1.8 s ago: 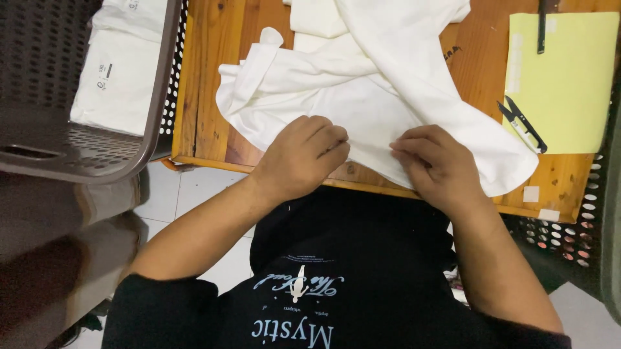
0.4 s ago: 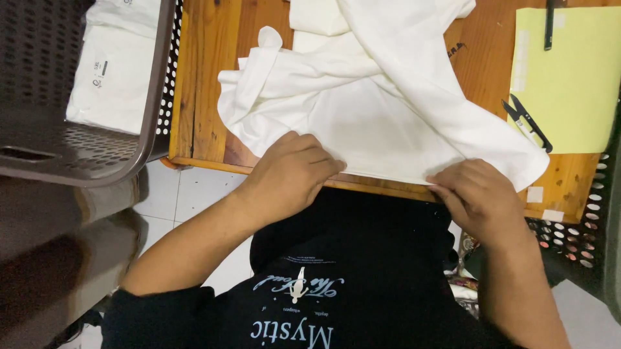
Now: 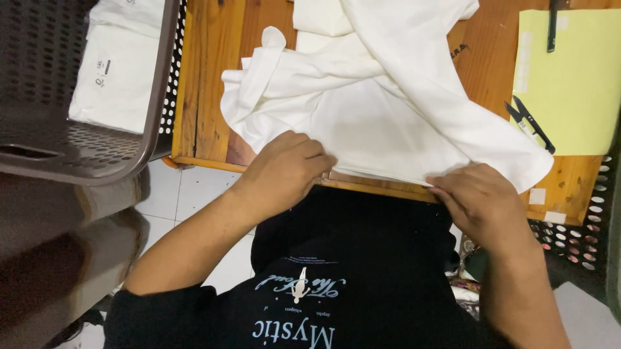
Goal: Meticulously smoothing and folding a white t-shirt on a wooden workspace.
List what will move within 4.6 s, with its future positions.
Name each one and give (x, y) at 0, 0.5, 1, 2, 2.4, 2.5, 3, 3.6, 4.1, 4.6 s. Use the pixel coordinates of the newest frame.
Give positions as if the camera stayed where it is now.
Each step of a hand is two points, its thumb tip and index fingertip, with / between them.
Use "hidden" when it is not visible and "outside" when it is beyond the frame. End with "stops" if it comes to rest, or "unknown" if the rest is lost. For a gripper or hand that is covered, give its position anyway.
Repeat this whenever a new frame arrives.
left hand: (322, 164)/(334, 164) (312, 156)/(328, 151) (311, 162)/(321, 161) (273, 144)/(279, 155) (278, 137)/(288, 136) (283, 144)/(291, 144) (273, 132)/(280, 132) (252, 108)/(253, 87) (271, 86)/(264, 86) (242, 69)/(240, 68)
right hand: (431, 188)/(430, 181) (438, 203)/(443, 182) (503, 178)/(505, 162) (387, 189)/(379, 183) (392, 194)/(392, 187) (368, 199)/(377, 174) (311, 172)/(310, 166) (320, 183)/(300, 164) (323, 198)/(299, 177) (319, 198)/(293, 177)

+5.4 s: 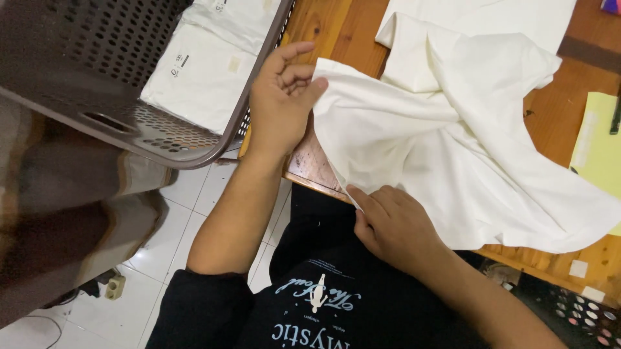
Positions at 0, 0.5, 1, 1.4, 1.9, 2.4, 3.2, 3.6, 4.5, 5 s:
white t-shirt: (461, 138) (473, 142) (471, 143) (466, 144) (470, 135) (461, 142) (450, 138) (446, 134) (459, 134) (471, 143)
left hand: (325, 82)/(312, 48) (396, 174)/(413, 167) (457, 207)/(464, 195) (395, 113)/(379, 110) (393, 70)/(383, 67) (378, 172)/(393, 141) (383, 173)/(368, 102) (448, 213)/(468, 177) (484, 168)/(493, 166) (475, 149)/(501, 144)
right hand: (360, 210)/(350, 188) (406, 223)/(412, 200) (508, 217)/(512, 186) (559, 196)/(567, 177) (542, 190)/(546, 170) (524, 210)/(541, 175) (516, 217)/(545, 191) (531, 199)/(551, 180) (516, 285)/(513, 268) (604, 275)/outside

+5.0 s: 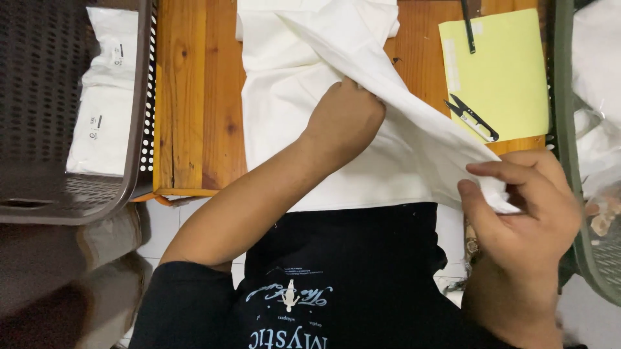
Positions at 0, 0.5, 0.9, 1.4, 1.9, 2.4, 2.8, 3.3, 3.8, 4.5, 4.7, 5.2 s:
white t-shirt: (335, 102) (342, 105) (335, 101) (323, 114) (321, 116) (326, 114) (327, 113) (325, 95) (326, 112) (328, 125) stops
left hand: (355, 107)/(374, 94) (395, 121)/(412, 119) (339, 156)/(352, 143) (280, 85)/(270, 69) (296, 166)/(301, 147) (295, 91)/(291, 82) (287, 100)/(299, 75) (283, 27)/outside (300, 142)/(290, 95) (297, 181)/(314, 158) stops
right hand: (464, 176)/(476, 168) (460, 188)/(461, 178) (357, 243)/(322, 237) (340, 234)/(298, 233) (302, 247)/(293, 222) (380, 82)/(385, 62) (382, 60)/(382, 62) (389, 44)/(389, 53) (377, 88)/(395, 81) (331, 198)/(334, 187) (328, 209)/(332, 205) (297, 199)/(295, 200)

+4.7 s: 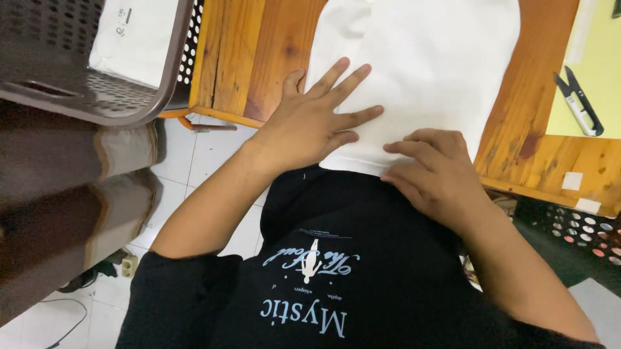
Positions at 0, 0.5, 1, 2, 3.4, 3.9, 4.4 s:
white t-shirt: (412, 76) (413, 75) (409, 75) (410, 42) outside outside outside
left hand: (356, 134)/(380, 111) (354, 132)/(379, 110) (354, 134)/(371, 107) (338, 132)/(302, 76) outside outside outside
right hand: (384, 172)/(390, 169) (352, 154)/(351, 154) (422, 196)/(427, 179) (467, 66)/(514, 18) outside outside outside

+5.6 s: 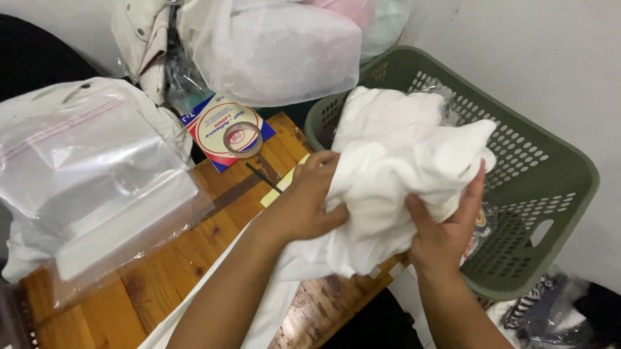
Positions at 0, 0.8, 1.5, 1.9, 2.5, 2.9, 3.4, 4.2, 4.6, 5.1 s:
white t-shirt: (369, 199) (248, 302) (219, 294) (251, 269) (259, 277) (250, 289) (246, 288) (214, 318) (207, 314) (205, 314)
left hand: (341, 209)/(356, 181) outside outside outside/(83, 344) outside (158, 335)/(147, 321) (130, 321)/(126, 333) outside outside outside
right hand: (410, 197)/(487, 165) (270, 264)/(252, 232) (251, 222)/(246, 201) (324, 249)/(326, 211) (379, 213)/(368, 195) unknown

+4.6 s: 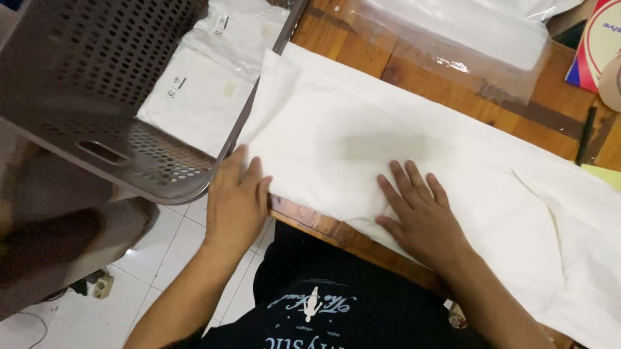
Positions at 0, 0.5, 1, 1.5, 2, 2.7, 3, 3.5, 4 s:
white t-shirt: (437, 184) (446, 187) (471, 194) (478, 205) (443, 208) (492, 213) (500, 216) (522, 232) (526, 234)
left hand: (273, 181)/(261, 161) (273, 180)/(241, 159) (269, 177)/(242, 165) (279, 154)/(261, 131) (188, 159)/(149, 132) (453, 282)/(537, 290) (447, 286)/(503, 301) (448, 179)/(456, 180) (442, 205)/(453, 158)
right hand: (377, 219)/(381, 180) (362, 222)/(381, 174) (381, 204)/(414, 163) (395, 187)/(414, 152) (347, 190)/(367, 145) (521, 186)/(449, 154) (483, 235)/(484, 200) (495, 240)/(560, 188) (582, 236)/(567, 237)

